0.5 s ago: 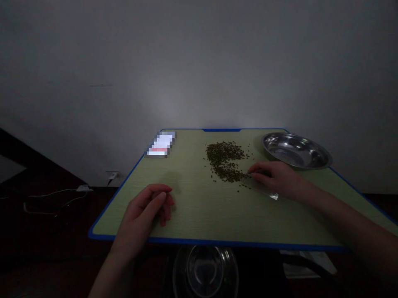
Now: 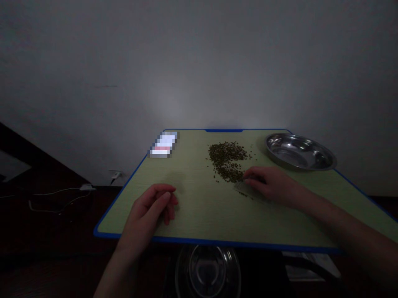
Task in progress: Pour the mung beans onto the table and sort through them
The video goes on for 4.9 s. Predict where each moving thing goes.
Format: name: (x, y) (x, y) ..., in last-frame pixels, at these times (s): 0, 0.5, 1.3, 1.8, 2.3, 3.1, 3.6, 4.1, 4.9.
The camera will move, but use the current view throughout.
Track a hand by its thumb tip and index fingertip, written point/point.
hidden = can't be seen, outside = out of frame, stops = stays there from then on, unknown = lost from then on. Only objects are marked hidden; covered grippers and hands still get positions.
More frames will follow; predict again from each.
clear plastic protractor: (250, 188) (250, 191) (248, 194) (245, 196) (238, 203) (229, 216) (230, 214) stops
round steel bowl: (208, 272) (208, 272) (208, 272) (208, 272) (208, 272) (208, 272) (208, 272) (224, 285) (240, 285)
left hand: (171, 194)/(174, 192) (172, 194)/(175, 192) (173, 196)/(176, 192) (179, 198)/(183, 193) (179, 197)/(183, 194) (174, 197)/(177, 196) (181, 291)/(189, 273) (198, 267)/(204, 263) (210, 265)/(214, 262)
right hand: (248, 181)/(244, 184) (246, 182)/(243, 184) (246, 185)/(242, 186) (241, 188)/(236, 189) (236, 195)/(231, 195) (226, 205)/(221, 205) stops

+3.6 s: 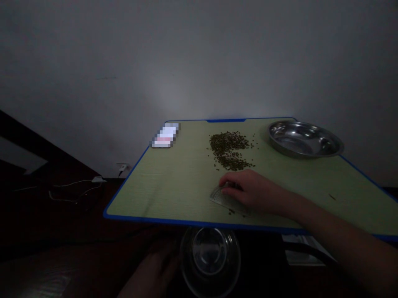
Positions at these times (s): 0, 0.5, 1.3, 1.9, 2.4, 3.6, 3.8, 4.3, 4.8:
clear plastic protractor: (228, 199) (228, 199) (230, 199) (230, 200) (232, 203) (236, 214) (238, 214) (240, 215) (243, 217)
round steel bowl: (210, 259) (223, 264) (238, 264) (238, 262) (236, 253) stops
left hand: (183, 267)/(190, 252) (199, 248)/(205, 246) (210, 247)/(215, 244) (212, 243)/(216, 240) unknown
right hand: (225, 190)/(220, 192) (225, 190)/(221, 190) (226, 191)/(221, 189) (226, 190)/(222, 189) (225, 195)/(221, 195) (227, 206)/(221, 206) (228, 206)/(222, 207) (231, 207)/(224, 207) (232, 209)/(227, 210)

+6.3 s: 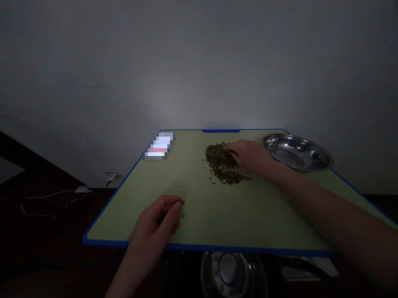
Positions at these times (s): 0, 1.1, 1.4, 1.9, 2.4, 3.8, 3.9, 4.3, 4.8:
clear plastic protractor: (233, 159) (230, 169) (228, 164) (236, 161) (242, 164) (234, 167) (234, 167) (234, 172) (234, 176)
right hand: (231, 152)/(226, 155) (229, 166)/(222, 169) (228, 162)/(221, 164) (236, 157)/(229, 156) (241, 162)/(233, 161) (232, 164)/(225, 166) (232, 165)/(225, 166) (233, 167)/(225, 168) (233, 170)/(225, 171)

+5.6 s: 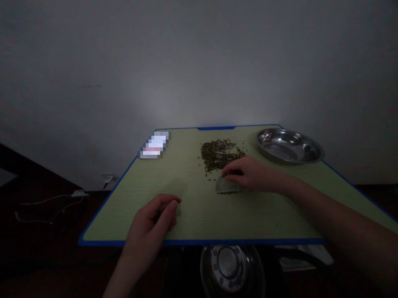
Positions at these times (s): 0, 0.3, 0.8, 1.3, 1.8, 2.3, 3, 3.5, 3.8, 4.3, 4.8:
clear plastic protractor: (231, 184) (231, 189) (233, 200) (236, 207) (238, 217) (240, 223) (240, 226) (242, 227) (242, 228) (243, 231) (248, 196)
right hand: (227, 177)/(222, 181) (227, 182)/(222, 186) (227, 192)/(223, 194) (228, 200)/(224, 202) (229, 209)/(225, 210) (230, 214)/(227, 216) (231, 219)/(227, 221) (232, 219)/(229, 224) (232, 220)/(229, 224) (233, 225)/(229, 228) (245, 189)/(241, 191)

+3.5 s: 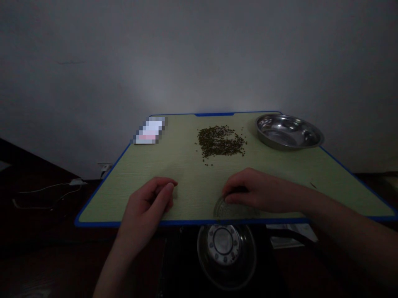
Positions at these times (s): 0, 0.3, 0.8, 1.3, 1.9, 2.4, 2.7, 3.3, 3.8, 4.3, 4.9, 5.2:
clear plastic protractor: (236, 208) (236, 209) (237, 212) (243, 179) (247, 148) (228, 143) (228, 147) (243, 150) (214, 141) (227, 134) (218, 124) (222, 140)
right hand: (227, 201)/(224, 206) (227, 202)/(224, 205) (227, 206)/(224, 209) (241, 171)/(237, 174) (247, 143)/(241, 145) (229, 138)/(224, 140) (229, 144)/(224, 148) (245, 145)/(238, 148) (210, 131)/(208, 132) (222, 127)/(220, 125) (219, 118)/(217, 122) (220, 130)/(219, 135)

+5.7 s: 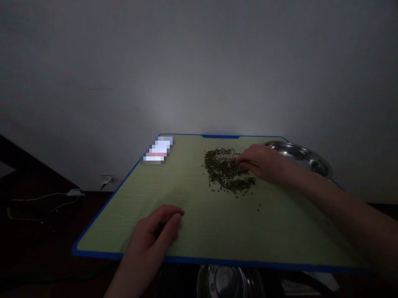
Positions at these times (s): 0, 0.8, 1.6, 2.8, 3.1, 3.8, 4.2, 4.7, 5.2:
clear plastic protractor: (241, 167) (250, 169) (245, 182) (247, 188) (245, 188) (247, 199) (250, 213) (270, 209) (263, 221)
left hand: (180, 214)/(183, 218) (180, 215)/(182, 218) (181, 214)/(183, 216) (181, 214)/(184, 217) (181, 214)/(183, 217) (183, 214)/(184, 217) (183, 214)/(184, 215) (188, 211)/(188, 202) (206, 206)/(206, 201)
right hand: (241, 162)/(236, 164) (247, 166)/(242, 168) (244, 178)/(238, 180) (246, 182)/(240, 184) (244, 184)/(239, 186) (245, 193)/(242, 196) (246, 206)/(242, 209) (266, 201)/(263, 203) (254, 210)/(253, 211)

